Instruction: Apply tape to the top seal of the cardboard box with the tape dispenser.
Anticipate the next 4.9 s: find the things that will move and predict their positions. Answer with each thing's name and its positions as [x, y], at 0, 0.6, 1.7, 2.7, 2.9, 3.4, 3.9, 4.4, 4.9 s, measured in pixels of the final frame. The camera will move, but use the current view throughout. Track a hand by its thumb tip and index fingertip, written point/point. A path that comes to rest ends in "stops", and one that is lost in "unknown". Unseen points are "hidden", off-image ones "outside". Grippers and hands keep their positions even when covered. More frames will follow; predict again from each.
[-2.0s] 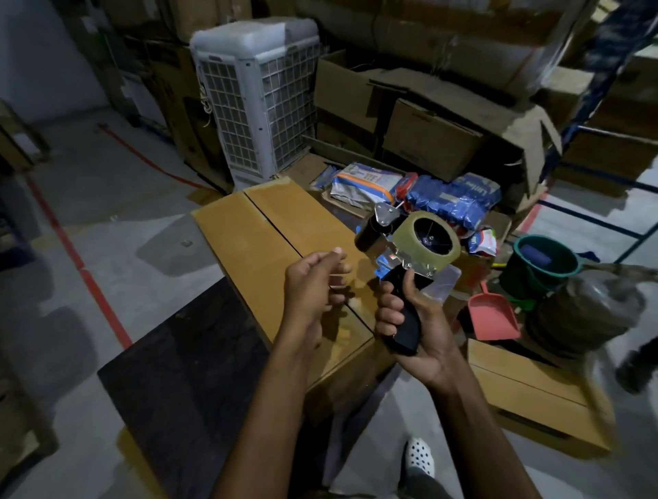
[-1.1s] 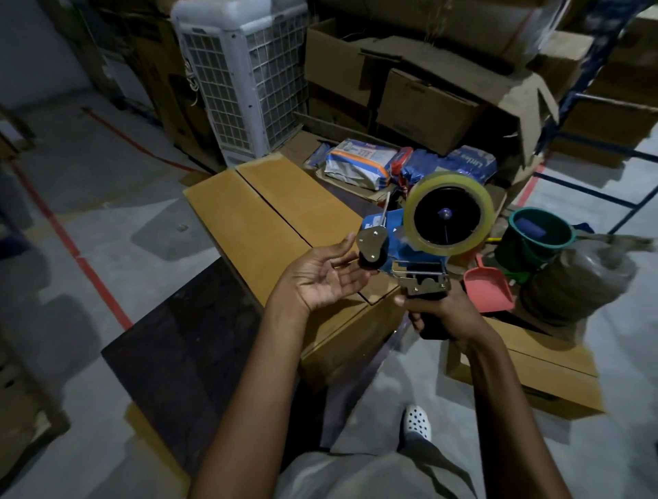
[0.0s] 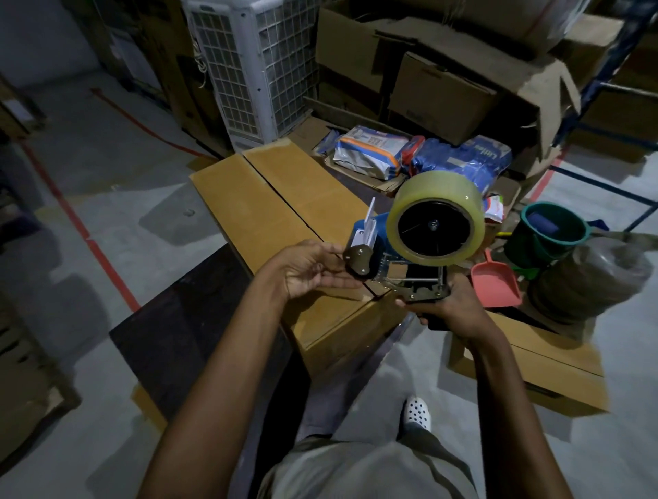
blue tape dispenser with clear tape roll: [413, 252] [426, 232] [396, 233] [305, 167] [288, 157] [276, 160] [277, 164] [270, 172] [268, 168]
left hand: [340, 271]/[357, 262] [295, 216]/[288, 215] [313, 224]/[317, 229] [250, 141]/[243, 146] [239, 141]/[229, 145] [235, 122]/[231, 147] [237, 139]/[233, 146] [235, 156]/[225, 161] [236, 148]/[227, 165]
right hand: [399, 303]/[408, 297] [407, 279]/[414, 284] [394, 284]/[408, 293] [301, 206]/[313, 211] [284, 190]/[292, 198] [277, 195]/[280, 197] [277, 201]/[279, 199] [271, 207]/[279, 204] [269, 198]/[281, 200]

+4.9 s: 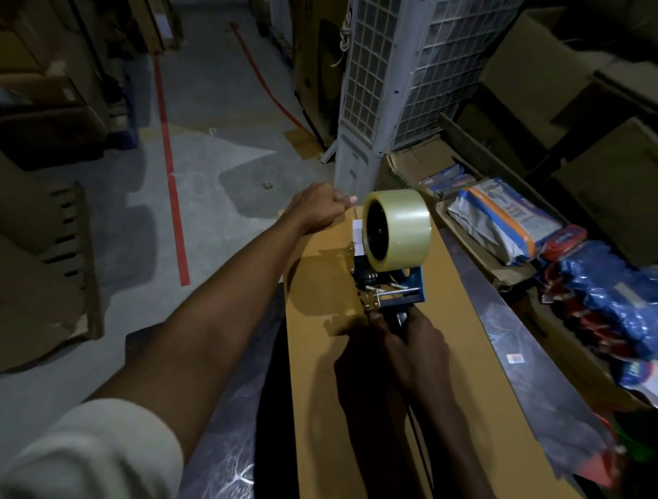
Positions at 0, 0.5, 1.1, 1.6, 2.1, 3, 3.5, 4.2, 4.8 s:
blue tape dispenser with clear tape roll: [392, 264] [422, 342] [425, 341] [438, 415] [468, 464] outside outside outside outside
left hand: [353, 198]/[333, 218] [354, 199]/[338, 218] [363, 312]/[376, 297] [362, 309]/[383, 291] [392, 403]/[407, 379] [398, 395]/[416, 364] outside/[442, 468] outside outside
right hand: [375, 316]/[389, 317] [407, 421]/[420, 409] [407, 403]/[420, 410] outside/[442, 489] outside outside outside outside outside

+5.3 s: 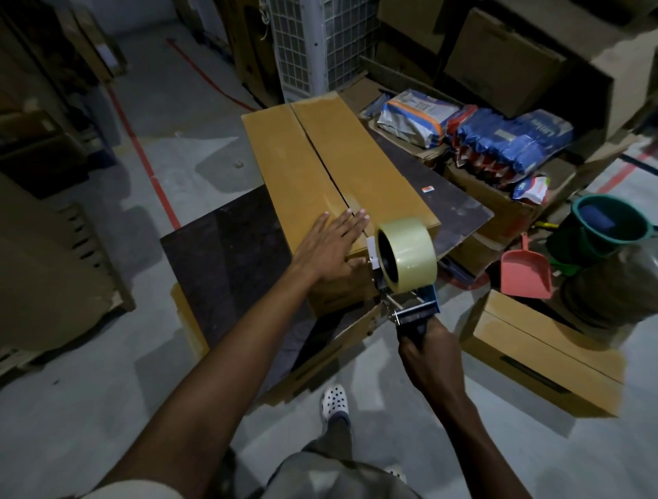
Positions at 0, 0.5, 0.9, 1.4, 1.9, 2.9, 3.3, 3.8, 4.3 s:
blue tape dispenser with clear tape roll: [406, 284] [414, 297] [408, 287] [419, 337] [430, 347] [517, 339] [576, 369] [596, 380] [611, 380]
long brown Crompton cardboard box: [329, 185] [329, 185] [329, 185] [329, 185] [330, 184] [328, 212] [322, 208] stops
left hand: [364, 260]/[364, 215] [352, 243]/[365, 215] [355, 240]/[364, 215] [385, 247]/[365, 217] [387, 261]/[359, 202] [436, 256]/[430, 275] [474, 290]/[483, 341] [501, 345]/[519, 373] [510, 337]/[525, 369]
right hand: [404, 334]/[408, 335] [412, 345]/[421, 351] [407, 350]/[415, 359] [415, 384]/[421, 387] [415, 394]/[421, 401] [474, 380]/[486, 392] [521, 401]/[529, 411] [539, 419]/[547, 429] [555, 425]/[562, 436]

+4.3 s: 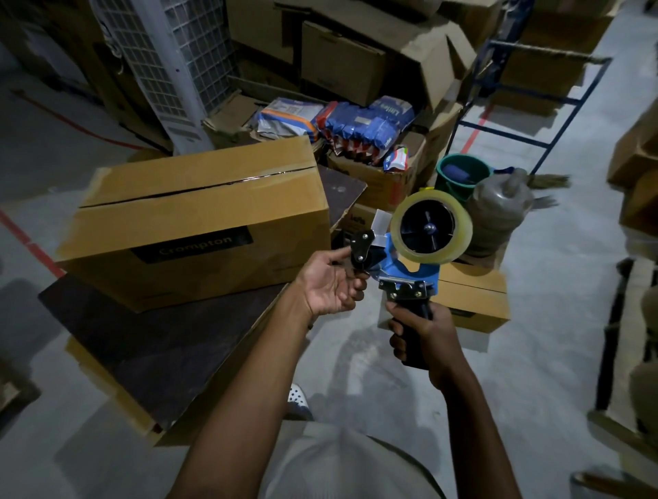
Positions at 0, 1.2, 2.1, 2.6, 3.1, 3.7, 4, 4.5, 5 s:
blue tape dispenser with clear tape roll: [411, 260] [355, 148] [339, 159] [336, 163] [331, 166] [342, 203] [341, 229] [341, 240] [341, 238]
left hand: [355, 260]/[368, 278] [311, 152]/[313, 157] [302, 127]/[297, 123] [311, 121]/[307, 130] [317, 128]/[307, 145] [315, 129]/[307, 139] stops
right hand: [388, 307]/[396, 313] [344, 180]/[348, 192] [332, 199]/[332, 200] [331, 205]/[329, 202] [325, 204]/[326, 200] [332, 243]/[332, 244] [330, 275]/[331, 270] [330, 284]/[332, 288] [331, 281]/[340, 283]

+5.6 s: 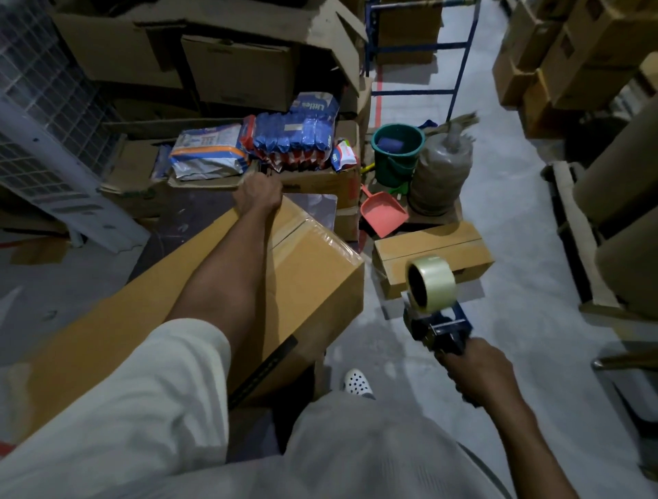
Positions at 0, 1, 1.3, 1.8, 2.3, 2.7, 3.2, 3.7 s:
blue tape dispenser with clear tape roll: [435, 309] [429, 248] [425, 249] [440, 248] [436, 241] [356, 190] [308, 209] [303, 190]
left hand: [272, 178]/[269, 191] [313, 184]/[310, 182] [372, 273]/[368, 264] [370, 270]/[368, 231] [320, 222]/[335, 213] [285, 207]/[289, 201] [267, 180]/[262, 190] [273, 179]/[271, 189]
right hand: [442, 350]/[452, 369] [420, 296]/[426, 308] [416, 294]/[423, 308] [432, 297]/[436, 308] [426, 288]/[430, 300] [361, 220]/[371, 229] [315, 235]/[332, 224] [273, 205]/[279, 181]

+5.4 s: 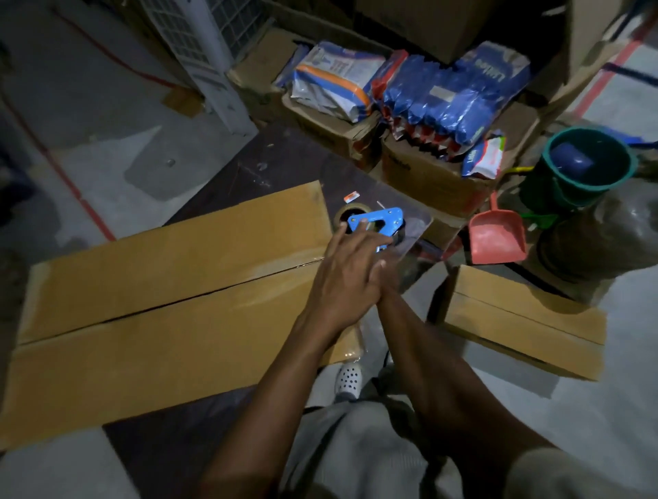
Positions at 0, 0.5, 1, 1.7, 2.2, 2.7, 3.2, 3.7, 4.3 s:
blue tape dispenser with clear tape roll: hidden hidden hidden outside outside outside outside outside [46, 496]
long brown Crompton cardboard box: [185, 307] [185, 307] [185, 307] [185, 307] [185, 307] [185, 307] [185, 307] [185, 307] [225, 288]
left hand: [378, 261]/[390, 240] [330, 232]/[328, 220] [273, 337]/[313, 344] outside outside outside outside outside [63, 449]/[59, 451]

